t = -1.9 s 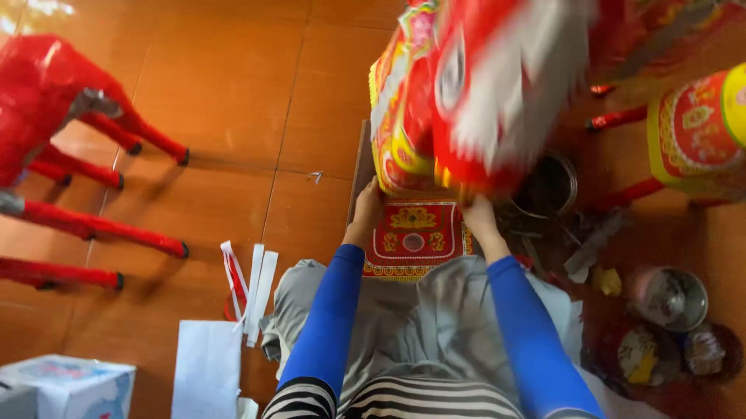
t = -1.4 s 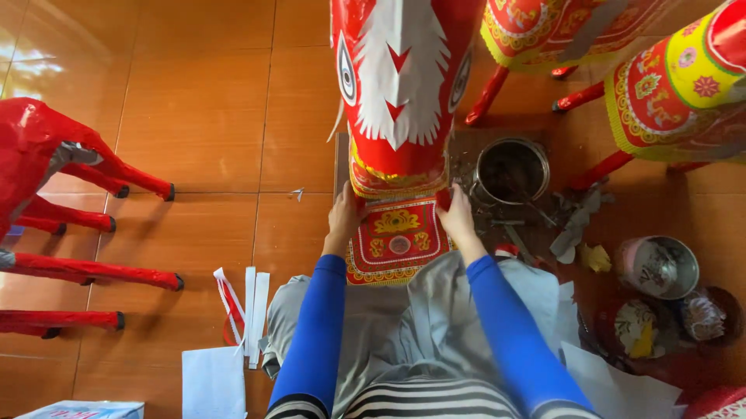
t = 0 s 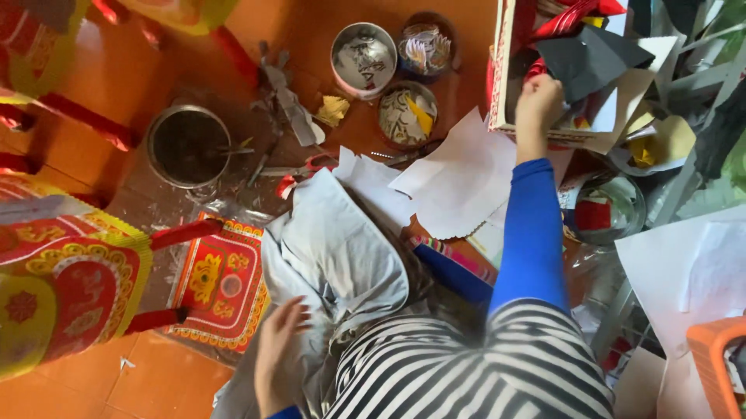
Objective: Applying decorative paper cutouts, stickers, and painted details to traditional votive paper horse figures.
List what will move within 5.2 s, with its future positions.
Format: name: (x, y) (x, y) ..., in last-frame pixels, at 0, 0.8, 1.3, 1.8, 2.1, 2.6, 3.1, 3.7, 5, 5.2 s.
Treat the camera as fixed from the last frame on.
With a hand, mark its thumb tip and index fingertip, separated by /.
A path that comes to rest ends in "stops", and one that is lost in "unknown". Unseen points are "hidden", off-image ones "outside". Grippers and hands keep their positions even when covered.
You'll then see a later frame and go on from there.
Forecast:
pointed red paper horse ear: hidden hidden (531, 70) (507, 56) (536, 68) (364, 126) (238, 295) (235, 298) (187, 349) (197, 368)
pointed red paper horse ear: hidden hidden hidden hidden hidden (368, 115) (240, 291) hidden hidden hidden
left hand: (300, 308)/(306, 298) (269, 313)/(268, 302) (260, 312)/(258, 300) (261, 321)/(257, 310) (261, 325)/(255, 315) (255, 313)/(249, 302) (232, 300)/(228, 294) (232, 298)/(231, 293) (203, 339)/(206, 330) (218, 349)/(228, 341)
right hand: (529, 83)/(532, 84) (564, 75)/(560, 77) (551, 75)/(546, 72) (518, 65)/(508, 51) (549, 64)/(542, 61) (370, 134)/(361, 125) (241, 279)/(232, 277) (172, 187)/(167, 173) (187, 358)/(165, 373) (191, 380)/(177, 393)

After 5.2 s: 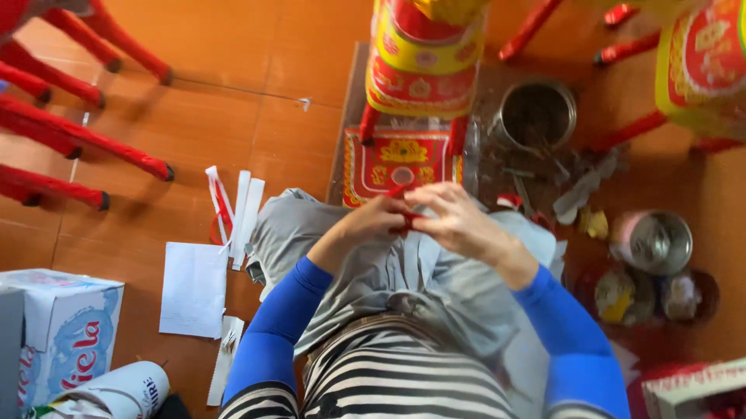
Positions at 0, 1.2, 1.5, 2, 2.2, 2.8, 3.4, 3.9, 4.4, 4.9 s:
small gold paper cutout: hidden hidden hidden hidden hidden (597, 214) (609, 218) (617, 215) (620, 217) (617, 227)
right hand: (421, 231)/(413, 224) (596, 243)/(602, 227) (594, 238)/(599, 224) (591, 228)/(590, 214) (588, 223)/(585, 215) (590, 225)/(586, 211) (611, 225)/(619, 217) (621, 217)/(633, 213) (621, 216)/(627, 215) (613, 228)/(620, 230)

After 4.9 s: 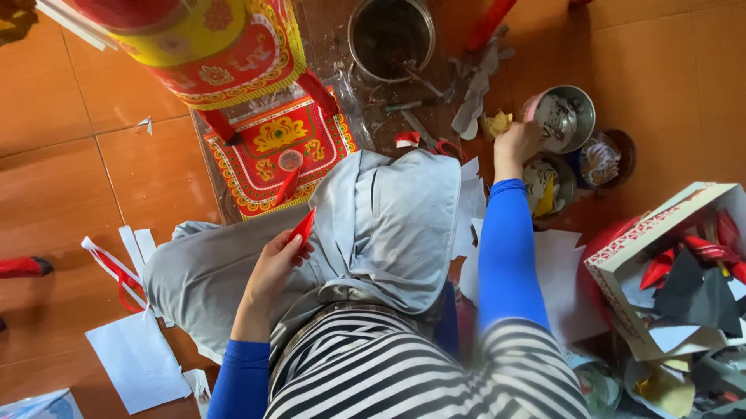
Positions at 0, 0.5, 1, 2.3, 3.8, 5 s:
pointed red paper horse ear: (303, 228) (301, 223) (298, 233) (261, 247) (267, 238) (285, 228)
small gold paper cutout: (513, 126) (504, 112) (531, 105) (281, 206) (277, 223) (290, 223)
left hand: (299, 238)/(309, 237) (298, 232)/(308, 231) (294, 241)/(304, 238) (259, 258)/(271, 254) (277, 237)/(281, 233) (285, 237)/(281, 234)
right hand: (510, 128)/(517, 127) (502, 109)/(509, 111) (530, 105)/(534, 104) (289, 204)/(285, 200) (291, 237)/(266, 234) (286, 227)/(285, 185)

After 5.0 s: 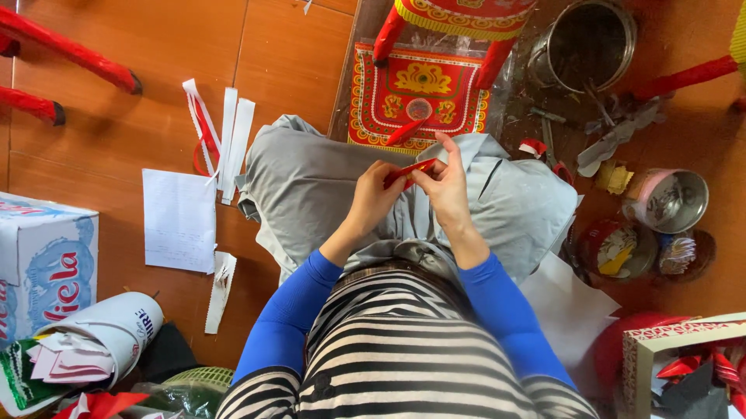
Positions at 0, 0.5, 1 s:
right hand: (413, 171)/(436, 134) (424, 167)/(446, 133) (437, 168)/(451, 139)

